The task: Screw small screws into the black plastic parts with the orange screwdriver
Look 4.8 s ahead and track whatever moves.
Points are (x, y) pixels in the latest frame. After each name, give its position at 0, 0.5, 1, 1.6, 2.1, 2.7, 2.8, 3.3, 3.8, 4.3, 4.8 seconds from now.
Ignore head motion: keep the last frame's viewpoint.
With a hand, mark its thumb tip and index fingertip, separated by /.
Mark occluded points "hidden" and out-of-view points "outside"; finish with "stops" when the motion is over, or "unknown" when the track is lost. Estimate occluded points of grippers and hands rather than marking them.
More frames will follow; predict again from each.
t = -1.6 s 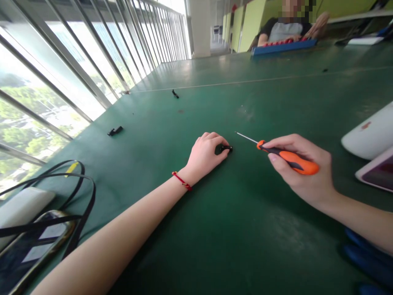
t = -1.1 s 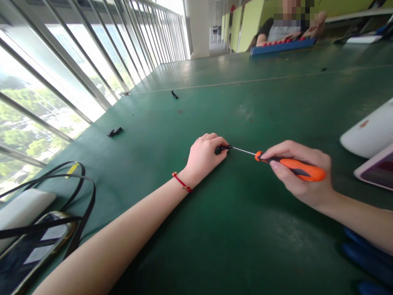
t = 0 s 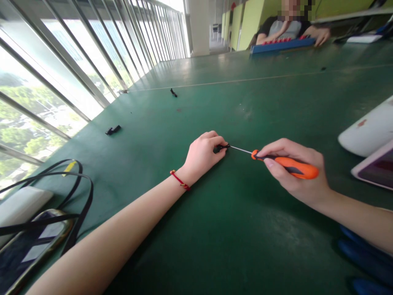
orange and black screwdriver: (279, 161) (281, 155) (281, 157) (280, 161) (279, 150) (282, 161) (281, 158) (281, 151) (281, 162) (281, 160) (280, 153)
right hand: (261, 162)/(261, 160) (269, 156)/(273, 152) (269, 161)/(280, 135) (266, 157)/(266, 154) (266, 161)/(278, 138) (264, 159)/(265, 154) (266, 158)/(269, 147) (266, 162)/(279, 135) (264, 160)/(267, 150) (265, 159)/(267, 152) (265, 162)/(276, 137)

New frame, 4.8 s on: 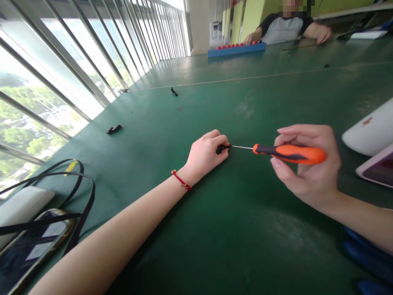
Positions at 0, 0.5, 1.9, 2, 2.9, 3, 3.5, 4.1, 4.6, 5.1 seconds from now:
orange and black screwdriver: (283, 152) (283, 161) (282, 160) (283, 152) (283, 159) (284, 152) (283, 160) (283, 160) (285, 156) (284, 163)
right hand: (268, 162)/(279, 136) (264, 159)/(267, 154) (264, 159)/(265, 150) (268, 157)/(274, 144) (265, 157)/(265, 151) (268, 157)/(276, 140) (264, 160)/(269, 145) (265, 160)/(272, 144) (268, 155)/(273, 146) (267, 160)/(275, 133)

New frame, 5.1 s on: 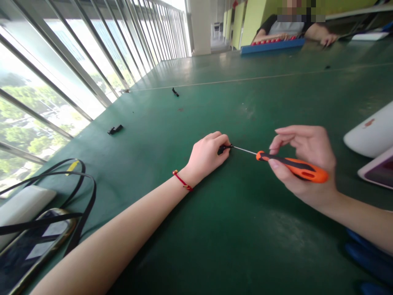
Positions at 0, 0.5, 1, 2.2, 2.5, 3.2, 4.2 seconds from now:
orange and black screwdriver: (286, 164) (284, 161) (265, 172) (256, 172) (256, 172) (279, 153) (266, 155)
small black plastic part: (224, 148) (222, 146) (222, 146) (221, 146) (220, 145) (224, 141) (246, 156)
left hand: (226, 149)/(228, 150) (226, 148)/(228, 148) (226, 147)/(227, 147) (226, 147)/(228, 146) (226, 146)/(228, 144) (224, 140)/(225, 139) (243, 159)/(243, 157)
right hand: (268, 161)/(277, 134) (271, 157)/(281, 113) (250, 172)/(268, 118) (245, 178)/(242, 139) (245, 177)/(240, 140) (263, 156)/(257, 150) (253, 159)/(251, 157)

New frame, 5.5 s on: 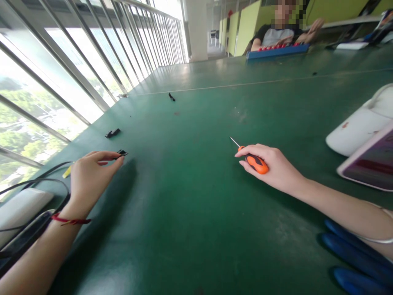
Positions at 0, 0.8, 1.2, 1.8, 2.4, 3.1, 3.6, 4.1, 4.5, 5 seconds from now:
orange and black screwdriver: (251, 158) (250, 159) (250, 159) (251, 157) (268, 159) (267, 159) (266, 160) (267, 159) stops
small black plastic part: (120, 154) (117, 159) (118, 159) (160, 151) (214, 145) stops
left hand: (124, 159)/(121, 158) (117, 162)/(113, 160) (117, 163)/(113, 161) (166, 154)/(163, 150) (218, 147)/(221, 146) stops
right hand: (243, 164)/(237, 160) (243, 166)/(237, 162) (243, 166)/(237, 162) (239, 165)/(237, 160) (252, 159)/(253, 156) (251, 159)/(253, 158) (251, 159)/(253, 157) (252, 159)/(253, 157) stops

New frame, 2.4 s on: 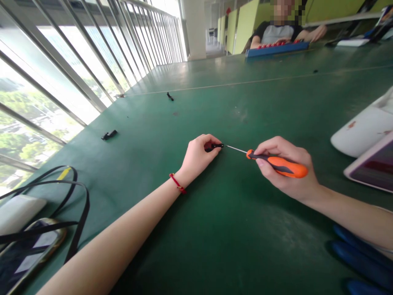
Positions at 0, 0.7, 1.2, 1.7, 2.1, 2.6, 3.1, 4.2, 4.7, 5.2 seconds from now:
orange and black screwdriver: (271, 161) (271, 162) (270, 162) (271, 162) (272, 161) (272, 159) (273, 152) (274, 161) (271, 150) (273, 152)
right hand: (254, 161)/(256, 159) (254, 161)/(256, 161) (254, 162)/(256, 159) (254, 161)/(256, 160) (255, 160)/(257, 160) (254, 159)/(257, 158) (260, 156)/(265, 144) (258, 158)/(261, 155) (260, 160)/(267, 140) (259, 160)/(270, 135)

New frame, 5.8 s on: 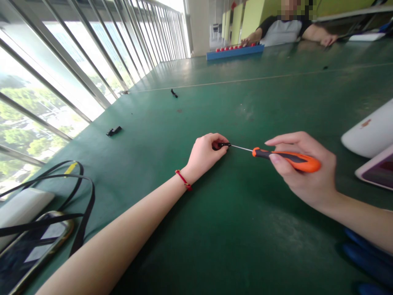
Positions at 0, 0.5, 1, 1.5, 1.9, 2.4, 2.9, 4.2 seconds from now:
right hand: (268, 156)/(270, 151) (267, 159)/(276, 135) (264, 163)/(265, 147) (268, 158)/(268, 151) (267, 159)/(271, 147) (269, 162)/(280, 137) (265, 162)/(266, 147) (270, 158)/(273, 146)

